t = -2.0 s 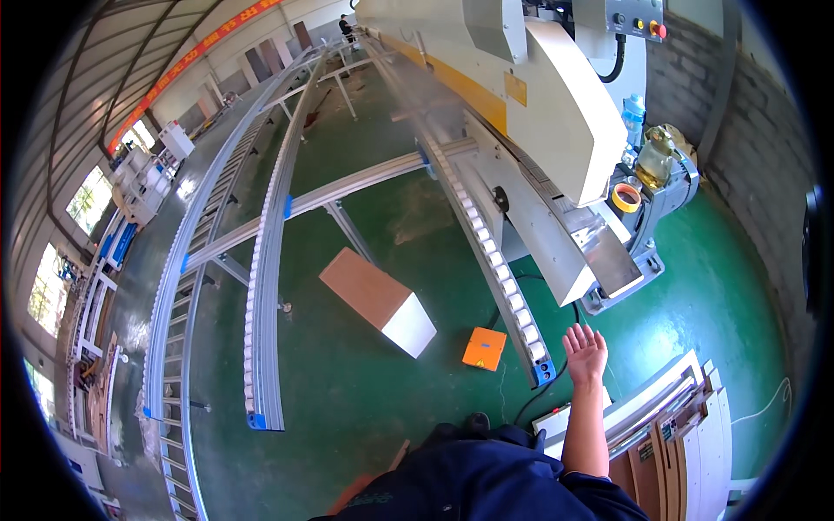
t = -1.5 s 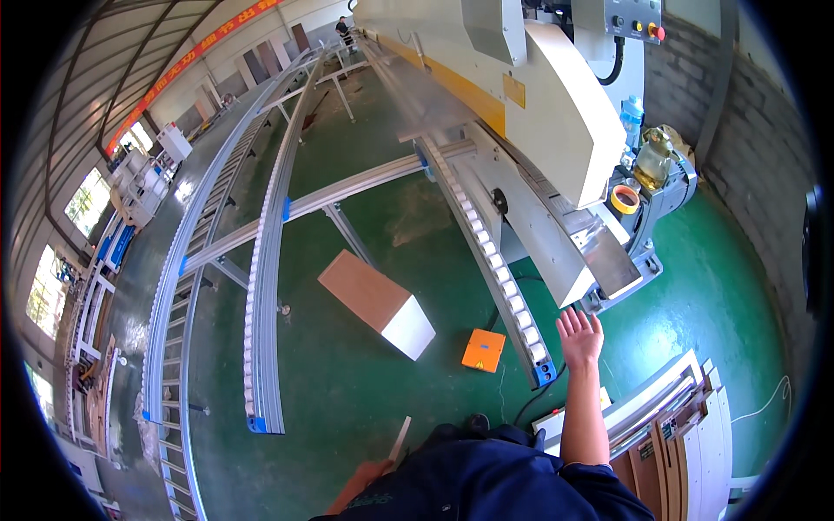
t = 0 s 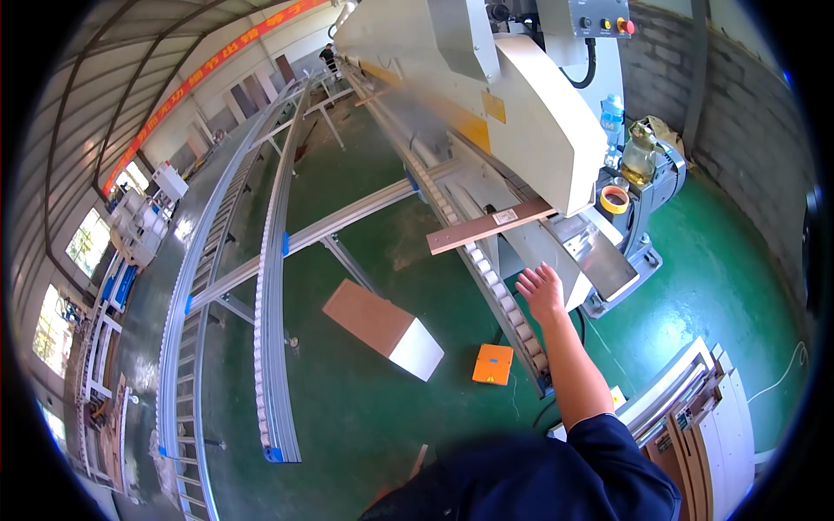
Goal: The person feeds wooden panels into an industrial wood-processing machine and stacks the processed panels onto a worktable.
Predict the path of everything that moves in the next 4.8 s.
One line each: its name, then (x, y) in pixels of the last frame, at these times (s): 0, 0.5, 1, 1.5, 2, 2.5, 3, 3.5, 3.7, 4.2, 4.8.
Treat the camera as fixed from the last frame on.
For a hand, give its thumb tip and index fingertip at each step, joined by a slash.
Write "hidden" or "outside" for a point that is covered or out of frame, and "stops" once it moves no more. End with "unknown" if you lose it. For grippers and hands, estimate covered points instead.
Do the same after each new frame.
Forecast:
short brown wooden panel: (418, 462) (417, 467) (390, 460) (382, 377) (421, 361) (425, 361) (419, 365) (401, 460) (407, 482) hidden hidden
short brown wooden panel: (491, 224) (507, 230) (504, 258) (429, 340) (417, 363) (424, 361) (429, 362) (408, 459) (413, 481) hidden hidden
left hand: (405, 485)/(406, 486) (406, 463)/(408, 465) (386, 476)/(391, 476) (381, 399)/(390, 398) (419, 379)/(418, 378) (429, 381)/(425, 376) (427, 389)/(420, 380) (404, 474)/(396, 478) (403, 503)/(395, 507) (410, 480)/(403, 482) (407, 473)/(400, 473)
right hand: (545, 265)/(535, 268) (510, 234)/(505, 238) (511, 265)/(508, 263) (482, 316)/(461, 314) (432, 361)/(428, 348) (435, 360)/(432, 348) (423, 370)/(432, 356) (494, 313)/(487, 303) (543, 288)/(539, 281) (529, 268)/(525, 269) (524, 241)/(521, 247)

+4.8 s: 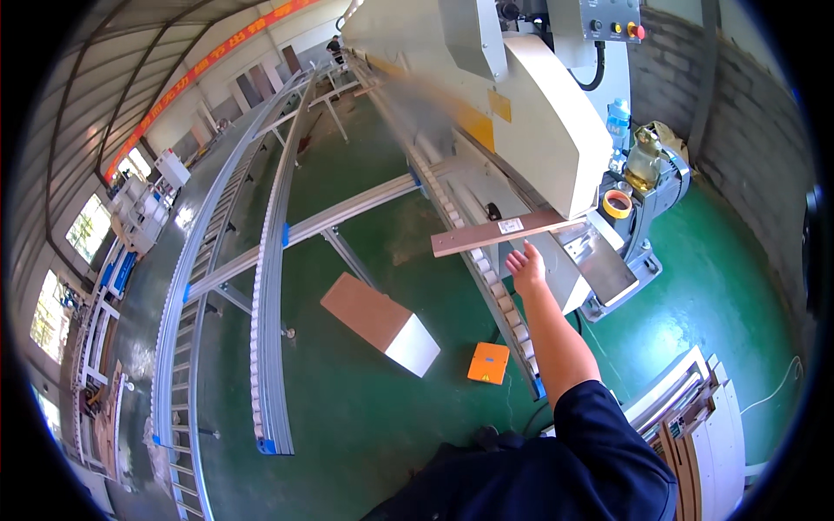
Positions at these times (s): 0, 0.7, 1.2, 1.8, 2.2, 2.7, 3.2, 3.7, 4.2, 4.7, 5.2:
short brown wooden panel: hidden (396, 467) (365, 380) (428, 438) (491, 476) outside outside outside outside (712, 502) (713, 496)
short brown wooden panel: hidden (402, 470) (377, 379) (446, 431) (502, 467) outside outside outside outside (699, 502) (702, 496)
short brown wooden panel: (502, 231) (523, 273) (557, 354) (451, 437) (508, 476) outside outside outside outside (699, 509) (701, 503)
left hand: (399, 469)/(391, 468) (392, 478)/(385, 475) (371, 413)/(369, 398) (424, 470)/(424, 436) (475, 503)/(476, 466) outside outside (644, 518)/(666, 514) outside/(680, 517) outside outside
right hand: (526, 241)/(522, 247) (546, 264)/(542, 263) (593, 337)/(570, 322) (462, 422)/(467, 402) (504, 465)/(531, 442) outside outside outside outside (710, 508)/(705, 506) (709, 504)/(706, 502)

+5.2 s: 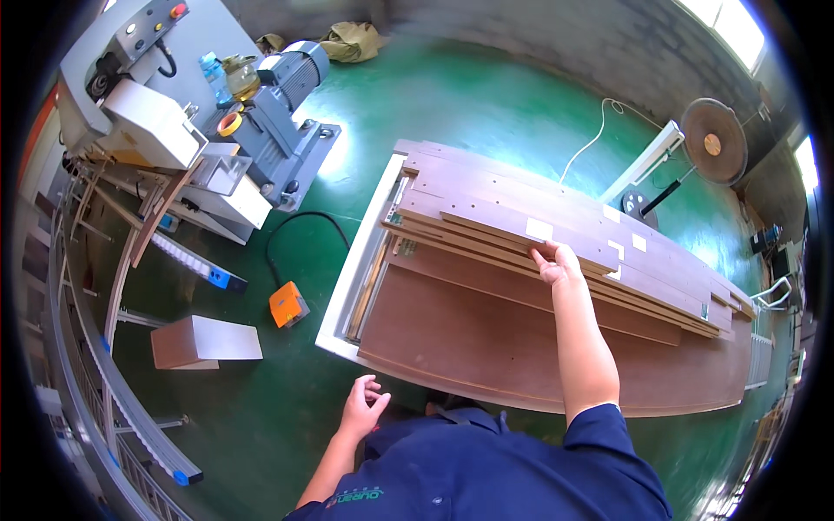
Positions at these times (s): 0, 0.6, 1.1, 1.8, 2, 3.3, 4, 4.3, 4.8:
short brown wooden panel: (159, 215) (159, 215) (152, 215) (218, 194) (364, 164) (539, 210) stops
left hand: (388, 397)/(374, 378) (301, 382)/(290, 373) (163, 235)/(144, 224) (193, 245)/(184, 221) (306, 205)/(303, 177) (524, 208)/(526, 184) (507, 241)/(526, 211) (501, 236)/(523, 213) (409, 299)/(413, 276)
right hand: (548, 240)/(545, 241) (534, 240)/(524, 239) (453, 286)/(453, 288) (448, 320)/(446, 319) (463, 337)/(461, 335) (482, 457)/(481, 454) (475, 459)/(473, 456) (479, 455)/(477, 453) (497, 416)/(494, 416)

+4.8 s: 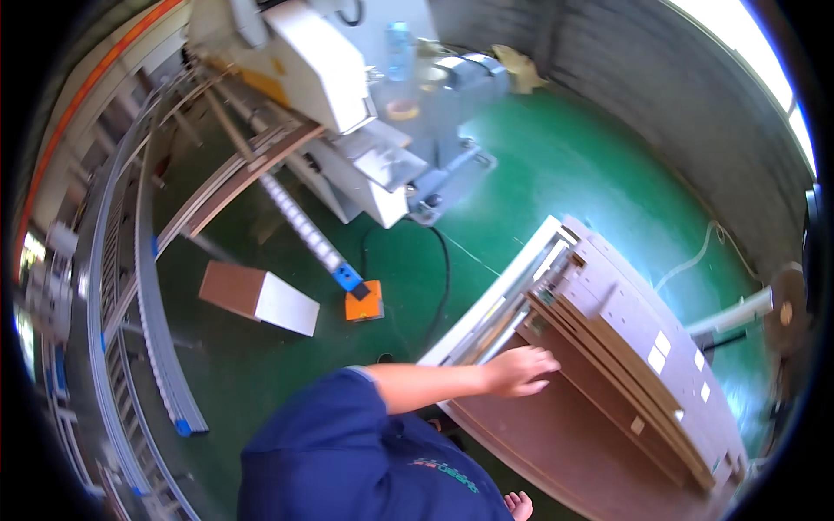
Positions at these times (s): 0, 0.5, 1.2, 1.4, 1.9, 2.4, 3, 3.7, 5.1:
long brown wooden panel: (250, 173) (250, 173) (304, 177) (382, 168) (625, 372) (648, 443) (675, 466) (700, 455) (703, 443)
left hand: (542, 385)/(555, 366) (238, 254)/(256, 259) (220, 219)/(230, 216) (261, 208)/(275, 204) (545, 330)/(560, 330) (563, 342)/(566, 357) (596, 441)/(601, 429) (445, 368)/(446, 378) (468, 369)/(469, 379)
right hand: (525, 493)/(520, 491) (535, 395)/(534, 391) (474, 351)/(476, 348) (465, 318)/(463, 313) (632, 388)/(638, 381) (661, 465)/(666, 461) (646, 464)/(652, 461) (690, 453)/(690, 456) (684, 435)/(689, 448)

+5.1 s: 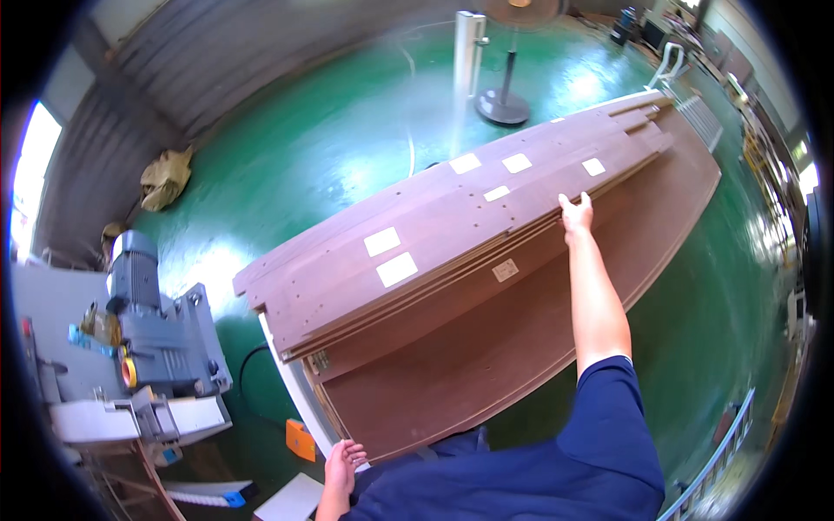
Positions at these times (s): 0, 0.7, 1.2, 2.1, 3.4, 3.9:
long brown wooden panel: (154, 479) (154, 479) (164, 467) (158, 401) (374, 241) (372, 247)
left hand: (340, 443)/(352, 443) (284, 497)/(290, 493) outside (169, 466)/(171, 453) (292, 277)/(290, 282) (283, 324)/(278, 312)
right hand: (560, 196)/(583, 190) (517, 281)/(522, 272) (523, 336)/(527, 328) (444, 414)/(449, 406) (512, 482)/(513, 479) (513, 475)/(513, 472)

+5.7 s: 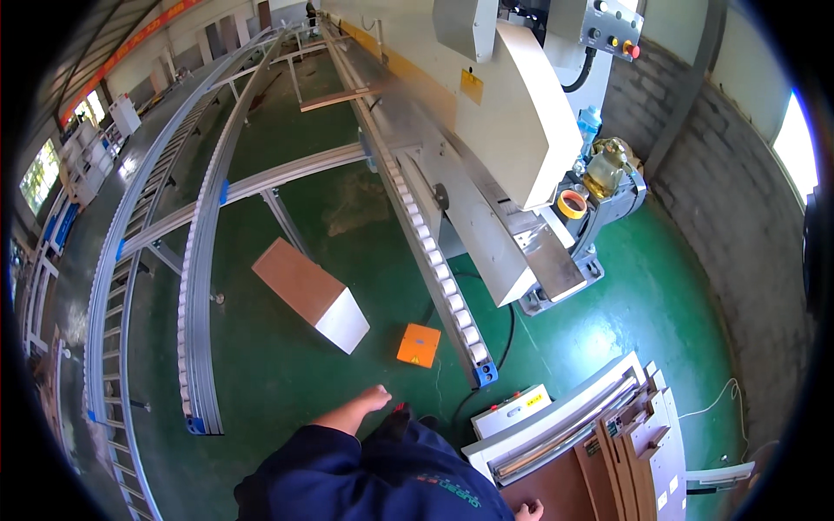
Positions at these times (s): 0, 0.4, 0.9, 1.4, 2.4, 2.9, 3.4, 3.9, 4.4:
long brown panel with green sticker: (339, 98) (339, 98) (339, 98) (339, 98) (469, 219) (615, 338) (699, 474) outside hidden
left hand: (390, 396)/(386, 397) (382, 372)/(378, 380) (349, 327)/(350, 334) (303, 271)/(309, 278) (307, 222)/(312, 217) (367, 276)/(372, 267) (590, 379)/(592, 376) outside (516, 459)/(508, 464)
right hand: (525, 505)/(533, 500) (528, 503)/(538, 498) (529, 503)/(538, 498) (531, 503)/(535, 499) (519, 504)/(524, 503) (516, 492)/(521, 492) (562, 507)/(561, 501) outside outside

